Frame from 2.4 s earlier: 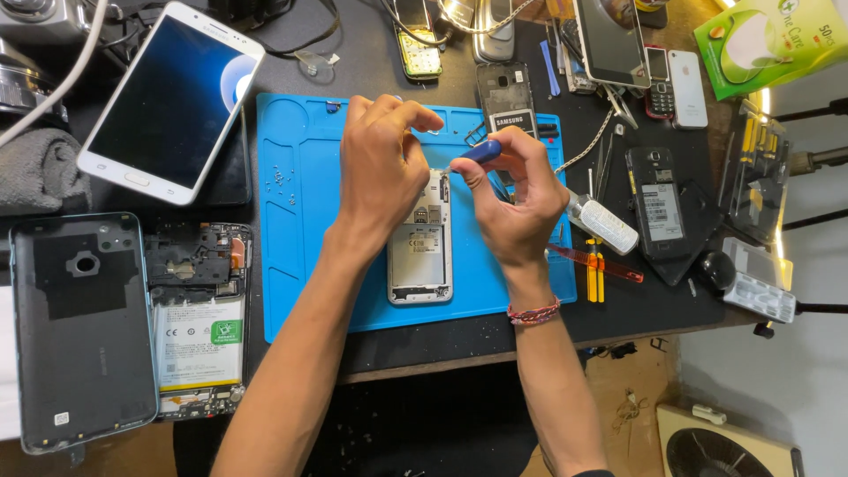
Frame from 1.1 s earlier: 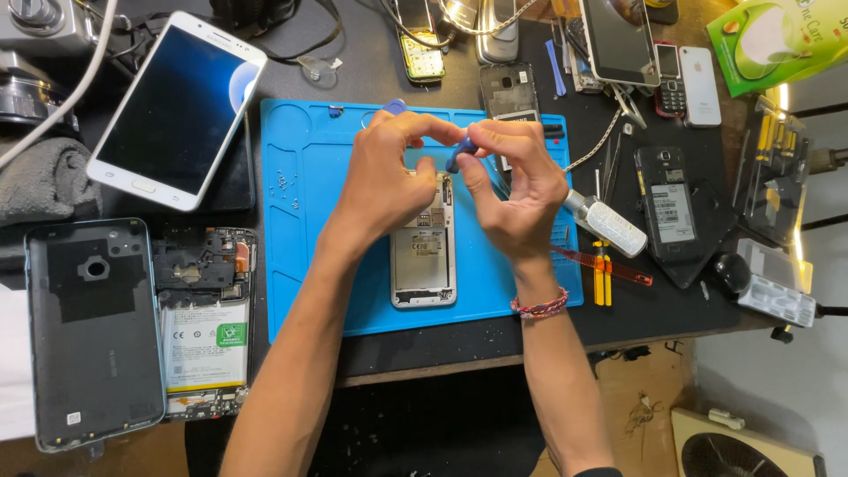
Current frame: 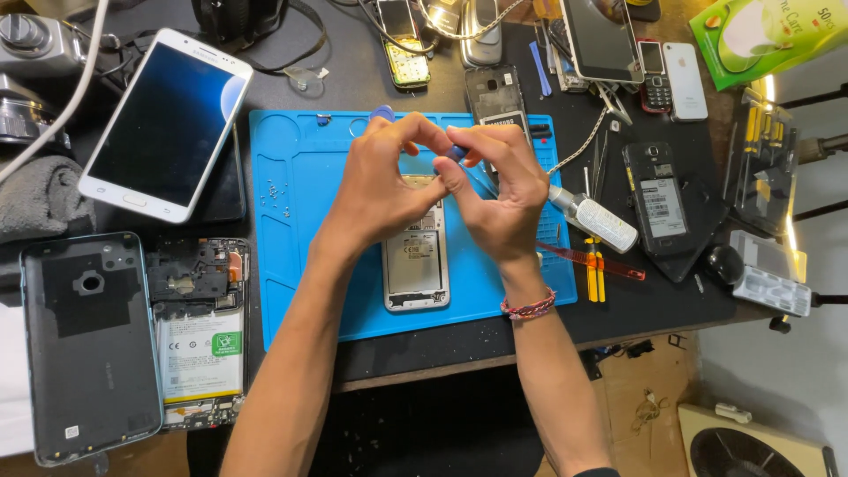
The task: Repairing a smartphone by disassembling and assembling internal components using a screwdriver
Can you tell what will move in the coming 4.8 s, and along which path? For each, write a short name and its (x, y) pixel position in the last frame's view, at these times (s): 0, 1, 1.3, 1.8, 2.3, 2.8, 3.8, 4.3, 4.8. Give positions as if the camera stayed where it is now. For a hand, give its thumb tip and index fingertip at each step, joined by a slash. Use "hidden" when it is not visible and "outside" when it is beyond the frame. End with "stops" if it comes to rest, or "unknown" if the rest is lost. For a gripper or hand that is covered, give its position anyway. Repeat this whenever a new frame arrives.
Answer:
left hand: (449, 169)/(449, 150) (453, 176)/(452, 124) (448, 176)/(449, 123) (449, 171)/(455, 122) (451, 171)/(446, 124) (450, 172)/(451, 128) (446, 163)/(456, 128) (445, 174)/(457, 117) (444, 172)/(449, 123)
right hand: (431, 159)/(451, 130) (443, 158)/(451, 124) (434, 163)/(450, 128) (438, 160)/(450, 120) (426, 170)/(454, 128) (429, 165)/(446, 133) (435, 158)/(454, 118) (445, 157)/(460, 112) (432, 165)/(453, 120)

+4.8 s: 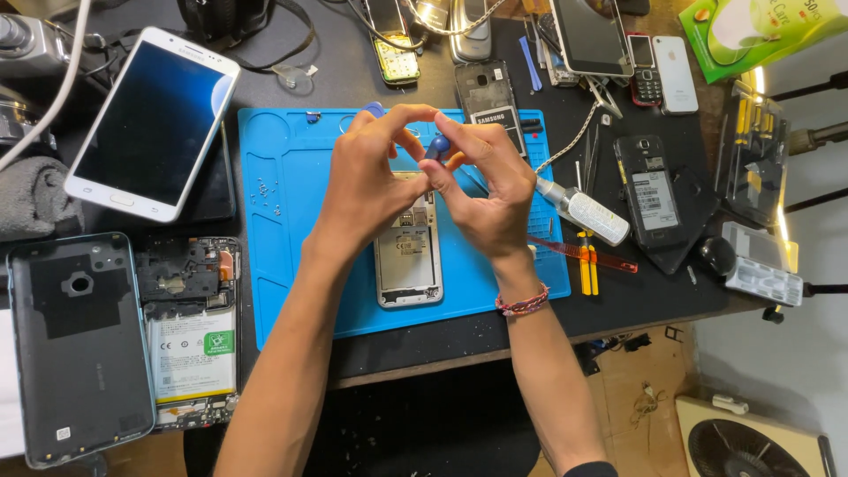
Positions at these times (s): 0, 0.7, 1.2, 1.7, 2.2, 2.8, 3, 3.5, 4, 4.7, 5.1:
blue-handled screwdriver: (436, 150) (448, 144) (465, 140) (459, 143) (448, 146) (446, 151) (458, 148) (465, 149) stops
left hand: (434, 167)/(437, 118) (435, 166)/(446, 121) (420, 185)/(439, 136) (388, 171)/(425, 134) (386, 173)/(431, 139) (390, 182)/(433, 147) (392, 182)/(432, 134) (419, 180)/(441, 132) (400, 166)/(434, 129) (421, 176)/(413, 175) (421, 177)/(409, 175)
right hand: (421, 160)/(440, 115) (430, 156)/(453, 108) (448, 150)/(482, 104) (441, 153)/(471, 106) (439, 158)/(458, 109) (425, 161)/(447, 119) (441, 157)/(457, 116) (450, 154)/(469, 118) stops

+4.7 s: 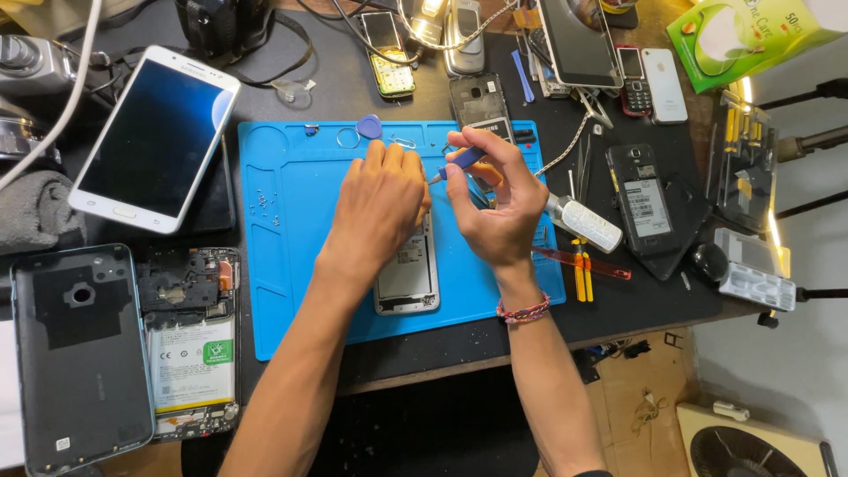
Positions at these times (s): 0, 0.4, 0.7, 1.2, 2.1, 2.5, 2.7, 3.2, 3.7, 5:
blue-handled screwdriver: (462, 160) (461, 161) (463, 161) (466, 160) (467, 158) (466, 160) (464, 161) (466, 158) (452, 166) (412, 182)
left hand: (418, 186)/(410, 185) (417, 187)/(406, 184) (419, 182)/(410, 182) (406, 160)/(397, 164) (395, 154)/(398, 148) (396, 147)/(394, 150) (392, 141)/(391, 146) (389, 148)/(398, 142) (396, 171)/(409, 161) (351, 152)/(368, 146)
right hand: (444, 166)/(462, 130) (443, 167)/(461, 131) (444, 167)/(462, 131) (447, 164)/(468, 130) (448, 165)/(468, 128) (447, 164)/(467, 127) (444, 165)/(468, 128) (446, 165)/(479, 124) (431, 173)/(460, 135) (396, 187)/(422, 154)

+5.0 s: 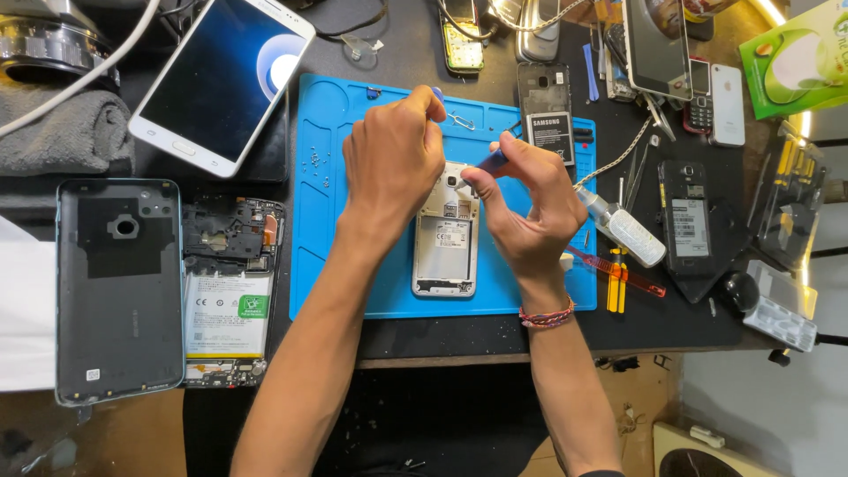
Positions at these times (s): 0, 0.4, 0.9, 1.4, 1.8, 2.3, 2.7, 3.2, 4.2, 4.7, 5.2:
left hand: (418, 123)/(437, 120) (429, 131)/(444, 125) (432, 136)/(453, 132) (439, 139)/(460, 128) (461, 191)/(475, 176) (478, 188)/(469, 172) (473, 189)/(474, 171) (476, 191)/(473, 173) (491, 186)/(470, 173) (469, 188)/(470, 174) (477, 194)/(474, 172)
right hand: (468, 167)/(507, 137) (476, 173)/(492, 143) (462, 168)/(488, 146) (457, 172)/(479, 143) (482, 165)/(495, 134) (471, 168)/(488, 143) (470, 179)/(493, 151) (473, 180)/(493, 145) (468, 177)/(508, 146) (479, 171)/(510, 141) (479, 172)/(502, 144)

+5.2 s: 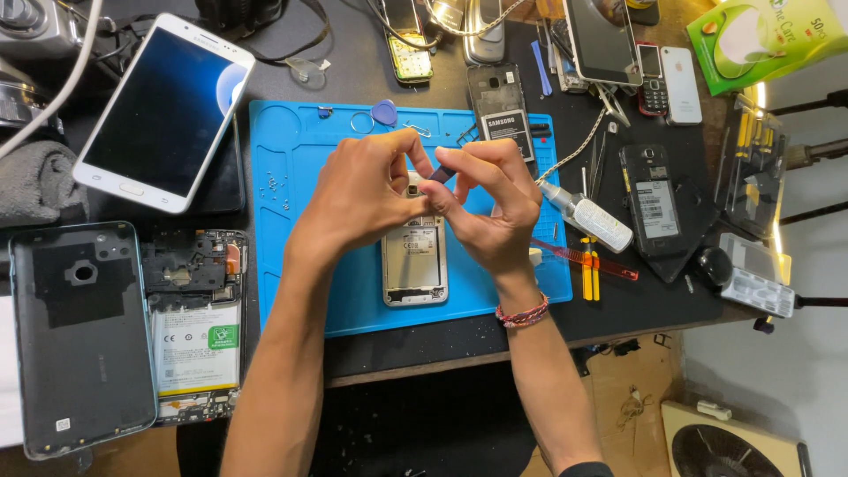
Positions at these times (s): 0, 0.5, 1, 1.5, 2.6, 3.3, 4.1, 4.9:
blue-handled screwdriver: (440, 176) (444, 175) (435, 174) (437, 171) (455, 140) (465, 127) (471, 138) (469, 147)
left hand: (432, 200)/(427, 179) (424, 197)/(436, 187) (429, 191)/(425, 175) (435, 196)/(426, 175) (413, 171)/(397, 174) (410, 202)/(406, 202) (399, 178)/(398, 172) (403, 204)/(399, 204)
right hand: (425, 180)/(443, 151) (423, 177)/(442, 142) (421, 181)/(447, 154) (426, 177)/(443, 148) (451, 147)/(453, 124) (449, 146)/(449, 145) (452, 157)/(491, 131) (451, 164)/(488, 108)

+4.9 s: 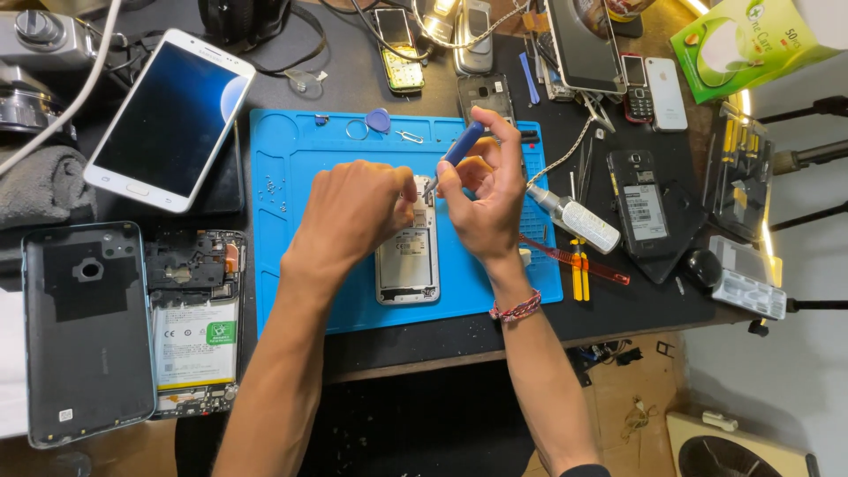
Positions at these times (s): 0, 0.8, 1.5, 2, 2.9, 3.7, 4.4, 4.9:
blue-handled screwdriver: (458, 150) (471, 167) (473, 167) (471, 164) (485, 149) (490, 146) (499, 143) (471, 146)
left hand: (397, 205)/(393, 206) (404, 200)/(395, 202) (394, 196)/(393, 205) (416, 195)/(401, 200) (397, 214)/(399, 207) (389, 223)/(396, 207) (391, 207)/(393, 200) (406, 206)/(400, 196)
right hand: (442, 165)/(475, 112) (455, 183)/(486, 136) (455, 181)/(490, 135) (452, 176)/(486, 126) (471, 163)/(500, 112) (476, 160)/(502, 113) (484, 159)/(510, 110) (457, 165)/(482, 110)

